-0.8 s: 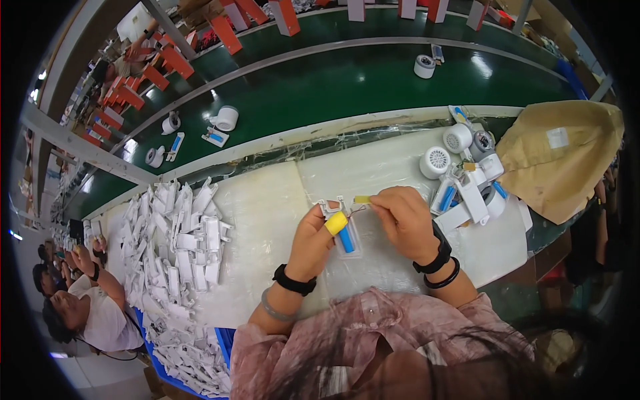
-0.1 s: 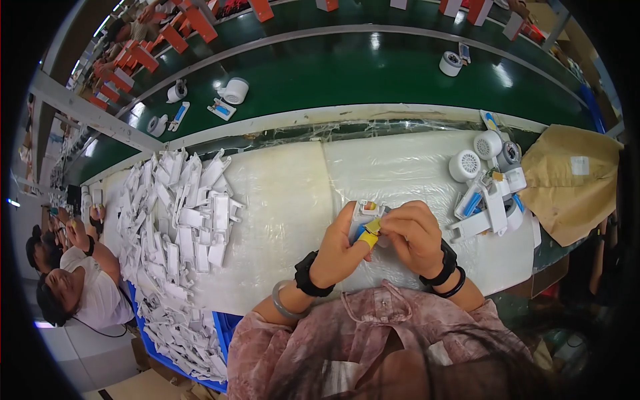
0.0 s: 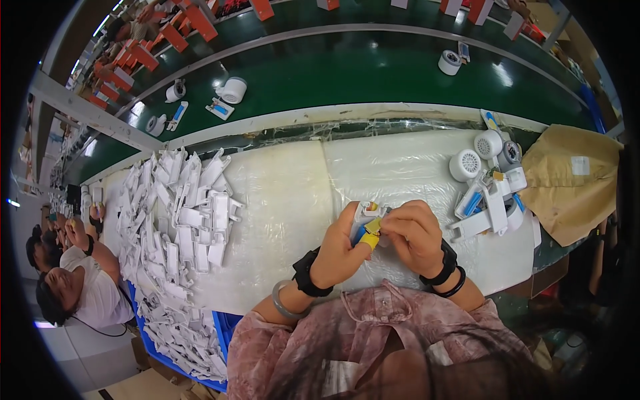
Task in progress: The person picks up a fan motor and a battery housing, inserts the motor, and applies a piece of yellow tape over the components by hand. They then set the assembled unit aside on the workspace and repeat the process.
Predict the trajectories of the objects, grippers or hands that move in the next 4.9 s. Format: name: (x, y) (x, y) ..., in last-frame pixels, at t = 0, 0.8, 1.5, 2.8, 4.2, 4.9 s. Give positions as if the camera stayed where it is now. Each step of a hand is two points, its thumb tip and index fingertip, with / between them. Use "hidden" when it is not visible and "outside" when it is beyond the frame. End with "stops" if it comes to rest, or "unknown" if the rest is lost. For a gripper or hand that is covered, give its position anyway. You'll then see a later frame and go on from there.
round white fan motor head: hidden hidden hidden hidden (397, 232) (384, 223)
right hand: (387, 232)/(384, 225) (386, 232)/(383, 224) (386, 229)/(384, 223) (385, 230)/(378, 222) (383, 236)/(381, 221) (372, 242)/(380, 206)

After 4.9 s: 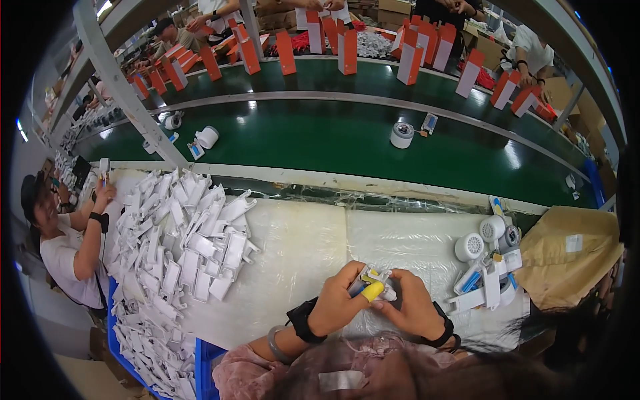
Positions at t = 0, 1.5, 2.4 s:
white battery housing with blue battery: (364, 283) (370, 294) (372, 293)
round white fan motor head: (390, 291) hidden (400, 271)
left hand: (375, 290)/(372, 276) (382, 305)/(383, 287) (382, 304)/(384, 284)

